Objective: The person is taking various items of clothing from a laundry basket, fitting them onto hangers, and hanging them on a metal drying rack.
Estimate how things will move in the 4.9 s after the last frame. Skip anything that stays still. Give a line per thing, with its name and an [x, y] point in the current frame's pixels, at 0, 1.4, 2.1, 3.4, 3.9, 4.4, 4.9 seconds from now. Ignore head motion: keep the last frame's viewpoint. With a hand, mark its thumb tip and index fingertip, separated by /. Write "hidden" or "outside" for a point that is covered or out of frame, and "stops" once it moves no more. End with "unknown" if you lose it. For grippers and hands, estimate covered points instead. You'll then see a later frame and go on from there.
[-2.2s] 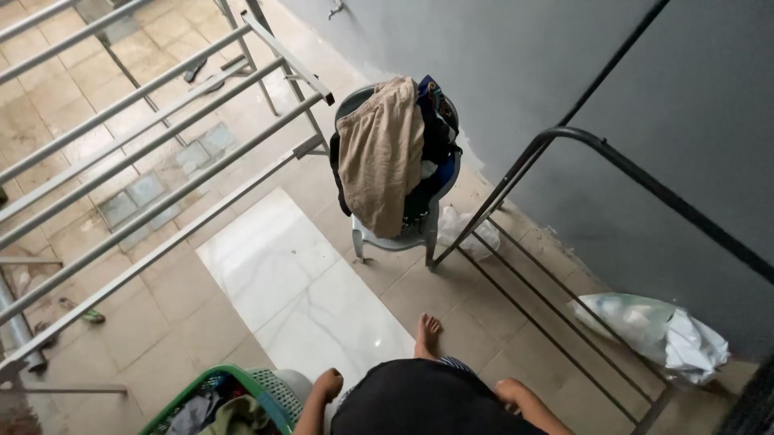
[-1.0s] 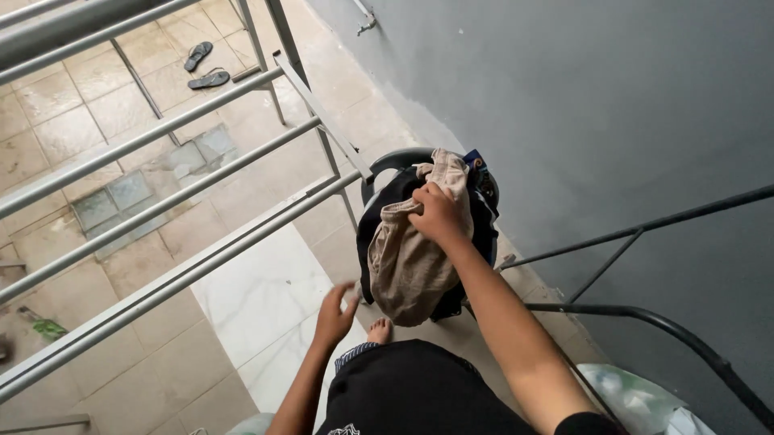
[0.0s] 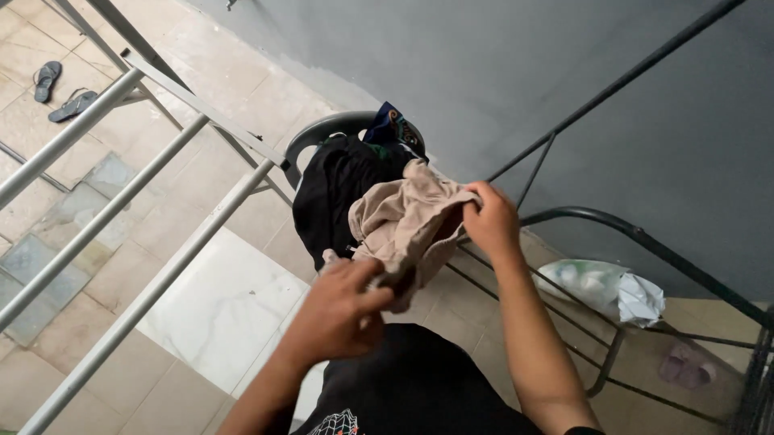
beige shorts: [405, 227] [515, 390] [467, 403] [511, 349] [492, 333] [494, 346] [482, 366]
black plastic hanger: hidden hidden outside [682, 402] [646, 423] [619, 418] [554, 408]
left hand: [370, 320]/[388, 303] outside [513, 422]/[530, 434] [625, 407]/[647, 418] [572, 375]/[613, 368] [530, 367]/[541, 357] [473, 390]/[491, 377]
right hand: [473, 203]/[466, 192] outside outside [697, 430]/[696, 411] [628, 415]/[624, 414] [649, 429]/[639, 413] [590, 421]/[573, 406]

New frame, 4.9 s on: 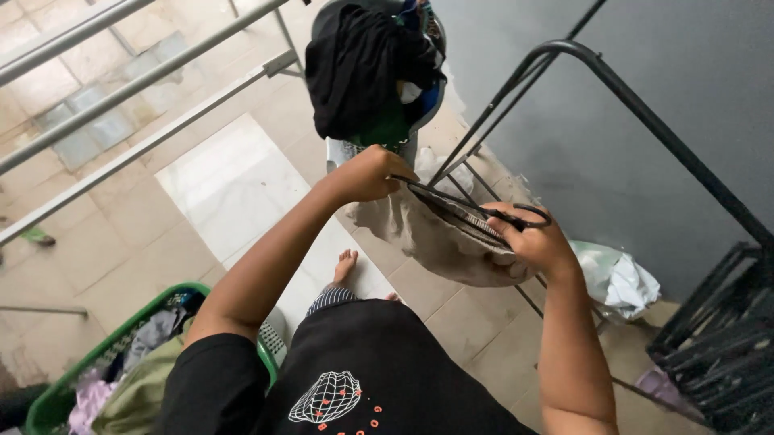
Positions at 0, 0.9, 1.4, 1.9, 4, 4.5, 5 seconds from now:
beige shorts: [433, 237] [268, 165] [214, 209] [170, 230] [4, 359] outside outside
black plastic hanger: [466, 209] [205, 132] [130, 174] [78, 218] outside outside hidden
left hand: [401, 185]/[420, 178] [232, 183]/[232, 173] [161, 196]/[161, 191] [119, 203]/[101, 214] unknown
right hand: [490, 214]/[481, 204] [199, 148]/[191, 113] [145, 190]/[116, 159] [89, 215]/[68, 217] outside [12, 326]/outside [236, 210]/[235, 223]

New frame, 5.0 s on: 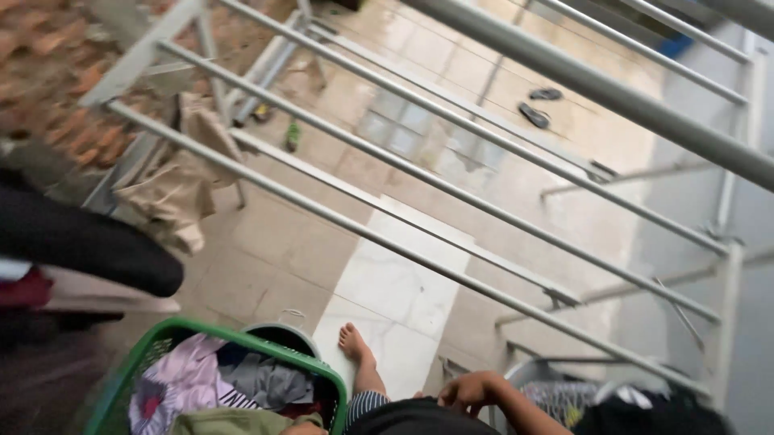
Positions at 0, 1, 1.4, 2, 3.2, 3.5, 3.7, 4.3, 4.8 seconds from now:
black garment: [647, 413] [647, 413] outside outside outside outside outside outside outside
left hand: [346, 324]/[346, 325] [437, 412]/[429, 419] [520, 433]/[509, 425] outside outside outside outside outside outside
right hand: [458, 416]/[442, 414] outside outside outside outside outside outside outside outside

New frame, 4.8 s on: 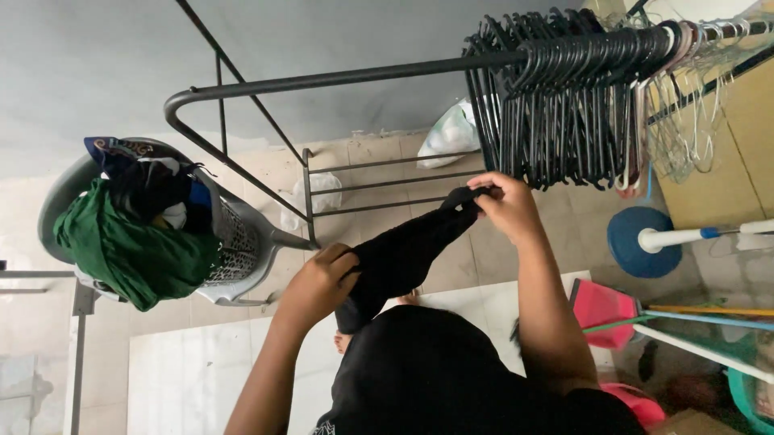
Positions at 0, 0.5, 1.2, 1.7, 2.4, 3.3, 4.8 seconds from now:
black garment: [405, 254] [354, 278] [378, 257] [350, 236] [319, 253] [267, 320] outside
black plastic hanger: hidden [491, 110] [467, 176] [476, 166] [407, 173] [279, 269] outside
left hand: [355, 274]/[358, 266] [340, 274]/[353, 274] [347, 262]/[360, 253] [322, 232]/[335, 225] [285, 255]/[288, 246] [169, 370]/[156, 364] outside
right hand: [477, 195]/[470, 183] [500, 130]/[514, 119] [473, 168]/[475, 161] [514, 181]/[503, 166] [432, 184]/[418, 174] [272, 285]/[269, 283] outside

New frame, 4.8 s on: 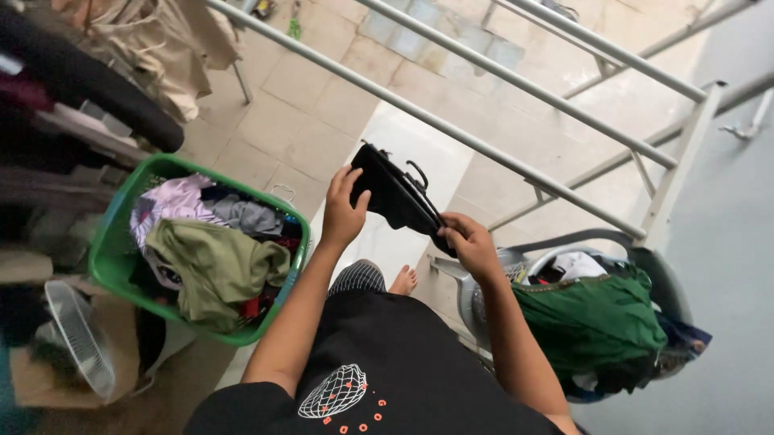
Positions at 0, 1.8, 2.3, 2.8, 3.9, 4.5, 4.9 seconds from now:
black garment: [394, 196] [180, 55] [185, 67] [209, 47] stops
dark green underwear: [587, 326] [587, 326] [587, 326] [587, 326] [587, 326] [601, 305] [651, 347]
black plastic hanger: [409, 187] [133, 3] [141, 7] [156, 0] hidden hidden hidden
right hand: [448, 230]/[440, 215] [102, 7]/outside [106, 18]/outside [356, 181]/[367, 184] [511, 342]/[503, 335] [569, 325]/[588, 315] [639, 394]/[677, 391]

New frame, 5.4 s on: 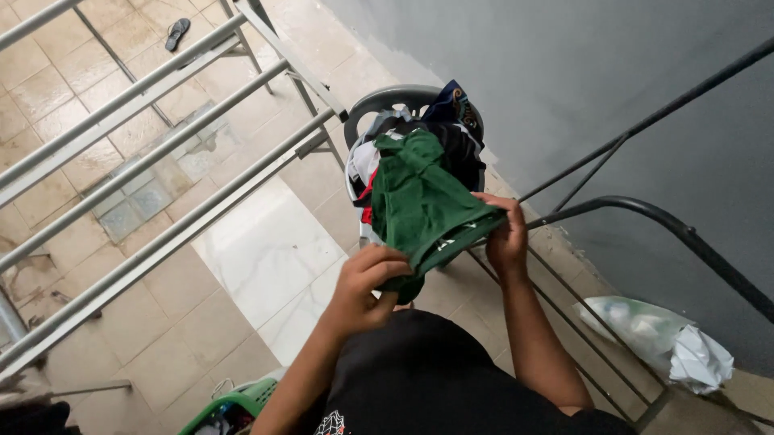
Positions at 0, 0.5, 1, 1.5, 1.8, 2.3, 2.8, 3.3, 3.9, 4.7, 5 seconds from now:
dark green underwear: [421, 211] [422, 307] outside outside outside outside outside outside outside [526, 426] [440, 423]
black plastic hanger: hidden hidden hidden hidden outside outside outside outside outside [544, 409] [431, 405]
left hand: [396, 284]/[415, 273] [357, 308]/[375, 308] [441, 424]/[449, 427] outside outside outside outside outside outside [452, 420]/[449, 427] [367, 434]/outside
right hand: [497, 206]/[485, 207] [550, 315]/[551, 307] outside/[593, 433] outside outside outside outside outside outside outside/[633, 428] [527, 411]/[523, 412]

